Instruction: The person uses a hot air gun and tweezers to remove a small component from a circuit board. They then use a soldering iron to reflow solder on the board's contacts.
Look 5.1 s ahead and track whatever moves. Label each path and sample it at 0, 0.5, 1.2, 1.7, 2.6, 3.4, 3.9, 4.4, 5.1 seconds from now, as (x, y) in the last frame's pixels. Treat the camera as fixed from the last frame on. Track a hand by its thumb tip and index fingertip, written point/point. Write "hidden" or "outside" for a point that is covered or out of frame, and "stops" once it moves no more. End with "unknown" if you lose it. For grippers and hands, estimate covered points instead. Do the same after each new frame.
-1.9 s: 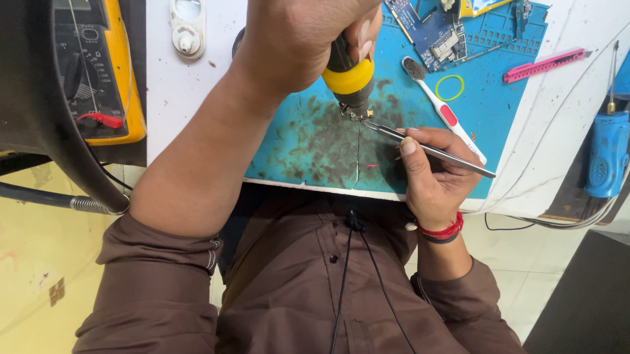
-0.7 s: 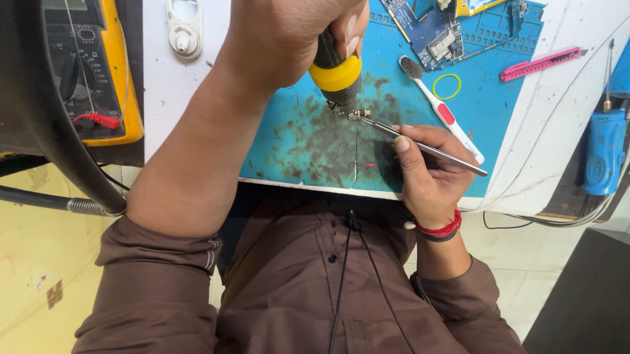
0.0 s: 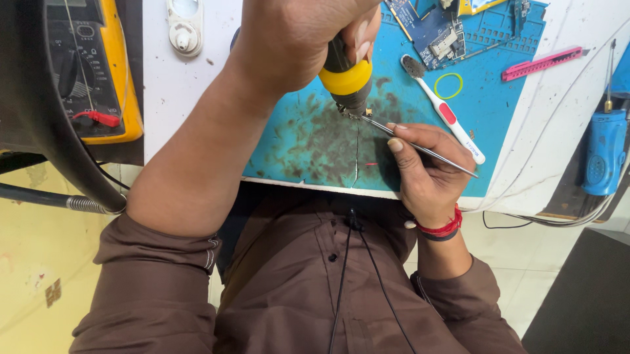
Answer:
black and yellow hot air gun: (346, 76) (347, 74) (336, 70) stops
left hand: (372, 3)/(379, 23) (376, 0)/(355, 38) outside/(333, 38) outside/(332, 36) stops

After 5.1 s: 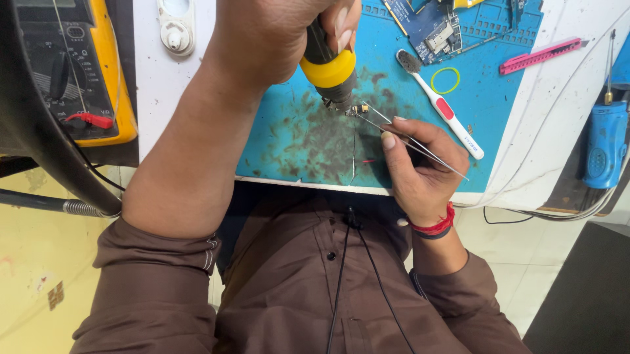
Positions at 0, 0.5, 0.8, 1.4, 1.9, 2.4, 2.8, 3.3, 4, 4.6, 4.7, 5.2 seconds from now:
black and yellow hot air gun: (328, 69) (328, 68) (328, 67) (328, 68) (328, 68) (329, 68) (328, 68) (329, 67) (329, 65) (122, 132) outside hidden
left hand: outside/(326, 37) outside/(322, 37) outside/(324, 33) outside/(326, 34) outside/(327, 32) outside/(324, 34) outside/(326, 32) outside/(326, 32) outside/(321, 30) outside/(26, 170) outside outside
right hand: (391, 136)/(399, 121) (390, 136)/(398, 120) (390, 137)/(398, 121) (389, 136)/(396, 120) (388, 136)/(395, 121) (389, 135)/(396, 121) (389, 136)/(395, 122) (390, 135)/(397, 121) (392, 135)/(399, 119) (404, 133)/(412, 119) (404, 133)/(413, 119) (399, 134)/(407, 118)

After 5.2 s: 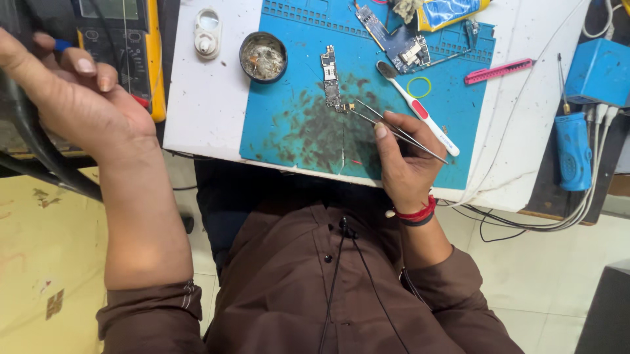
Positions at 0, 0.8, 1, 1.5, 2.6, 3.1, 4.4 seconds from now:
metal tweezers: (401, 135) (422, 134) (426, 134) (445, 130) (374, 137) (384, 135) (382, 131)
small narrow black circuit board: (332, 82) (338, 69) (344, 97) (356, 99) stops
left hand: (5, 61)/(57, 50) (339, 67)/(315, 66) (346, 59)/(324, 62) (382, 133)/(370, 125) (325, 121)/(315, 119) stops
right hand: (383, 130)/(389, 117) (406, 127)/(416, 115) (415, 128)/(425, 114) (444, 131)/(448, 109) (365, 136)/(372, 118) (375, 129)/(378, 116) (368, 126)/(372, 112)

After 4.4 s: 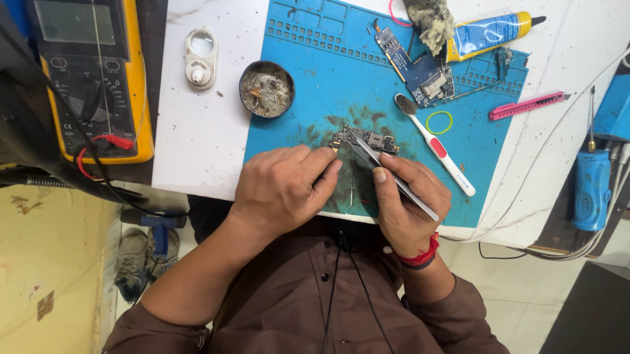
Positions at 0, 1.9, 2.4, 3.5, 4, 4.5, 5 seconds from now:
metal tweezers: (395, 177) outside (271, 135) (290, 147) stops
dark gray soldering iron: hidden hidden (414, 195) (389, 205) stops
left hand: (337, 164)/(324, 164) outside (303, 135)/(290, 130) (322, 143)/(309, 144) stops

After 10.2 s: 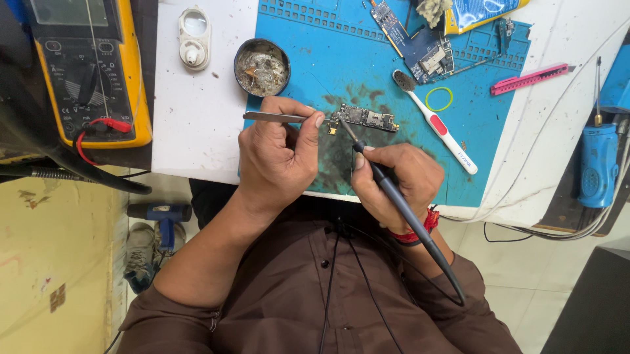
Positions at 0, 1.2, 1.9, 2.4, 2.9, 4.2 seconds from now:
small narrow black circuit board: (365, 118) (365, 118) (363, 117) (351, 120) (355, 123) (355, 123)
dark gray soldering iron: (384, 181) (385, 181) (395, 155) (394, 159) (404, 175) (403, 174)
right hand: (361, 158)/(370, 152) (361, 158)/(371, 153) (372, 139)/(389, 109) (363, 142)/(389, 116) (379, 151)/(391, 141) (374, 152)/(383, 145)

